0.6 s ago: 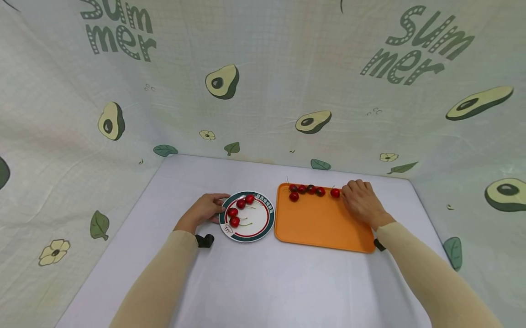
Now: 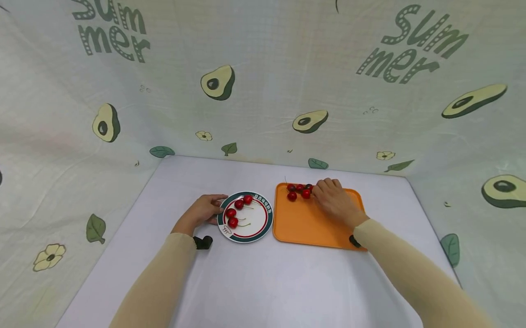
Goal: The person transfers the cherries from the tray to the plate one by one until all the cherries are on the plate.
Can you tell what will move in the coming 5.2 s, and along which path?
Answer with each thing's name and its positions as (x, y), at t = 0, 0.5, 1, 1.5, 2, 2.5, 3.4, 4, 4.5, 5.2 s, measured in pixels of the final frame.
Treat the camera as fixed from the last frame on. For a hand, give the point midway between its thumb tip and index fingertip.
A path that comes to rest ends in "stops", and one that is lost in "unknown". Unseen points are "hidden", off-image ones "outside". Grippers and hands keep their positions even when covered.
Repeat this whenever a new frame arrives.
red cherry: (306, 193) (260, 204) (245, 212) stops
red cherry: (318, 190) (318, 190) (318, 190) (318, 190) (318, 190) (318, 190) (318, 190) (318, 191) (319, 190) (295, 198)
right hand: (319, 197) (273, 207) (254, 213) (251, 216) (278, 203) (326, 187) (335, 189) (335, 190) (337, 192) (312, 200)

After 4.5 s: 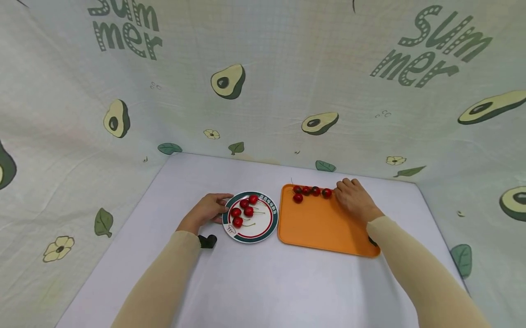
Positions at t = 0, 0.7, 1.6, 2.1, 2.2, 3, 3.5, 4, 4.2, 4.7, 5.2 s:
red cherry: (327, 193) (302, 200) (251, 226) (247, 228) stops
right hand: (345, 195) (319, 203) (264, 226) (260, 229) (260, 229) (279, 212) (321, 193) (333, 193) stops

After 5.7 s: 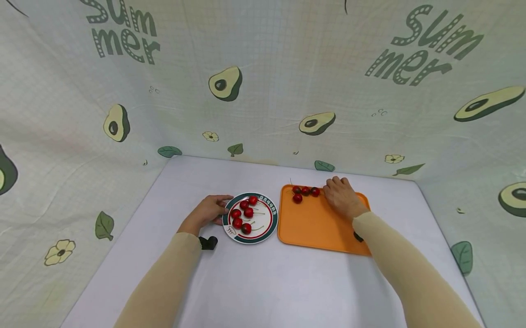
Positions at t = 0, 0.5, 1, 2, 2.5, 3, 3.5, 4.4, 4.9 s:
red cherry: (315, 191) (316, 192) (298, 199) (260, 219) (257, 222) stops
right hand: (334, 194) (337, 193) (318, 198) (277, 216) (274, 218) (271, 220) (283, 205) (295, 201) (311, 214)

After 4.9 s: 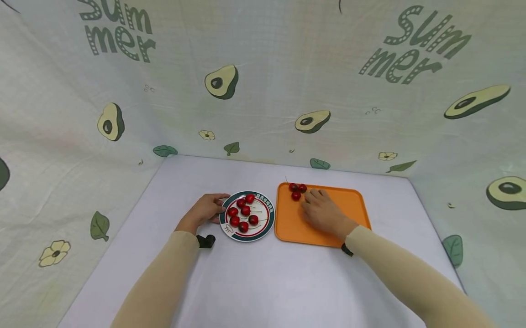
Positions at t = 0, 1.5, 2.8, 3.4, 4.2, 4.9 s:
red cherry: (296, 196) (285, 194) (256, 207) stops
right hand: (307, 211) (297, 201) (266, 211) (265, 212) (293, 188) (288, 193)

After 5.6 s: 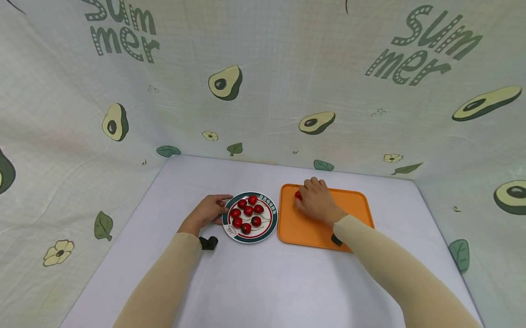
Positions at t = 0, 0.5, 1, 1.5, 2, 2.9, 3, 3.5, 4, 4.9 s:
red cherry: (298, 194) (297, 193) (295, 191) (296, 192) (294, 193) (295, 192) (295, 193) (296, 193) (288, 196) (258, 228)
right hand: (302, 198) (295, 201) (303, 193) (304, 190) (302, 201) (309, 196) (309, 195) (308, 197) (301, 200) (269, 229)

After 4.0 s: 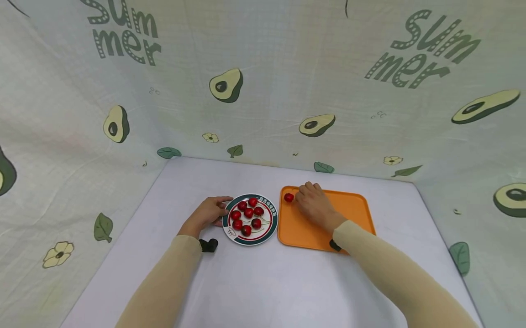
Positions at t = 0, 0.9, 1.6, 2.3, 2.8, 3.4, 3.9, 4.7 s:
red cherry: (288, 198) (258, 230) stops
right hand: (302, 202) (269, 231) (268, 231) (298, 196) (305, 192) (301, 199) (303, 208) (313, 209)

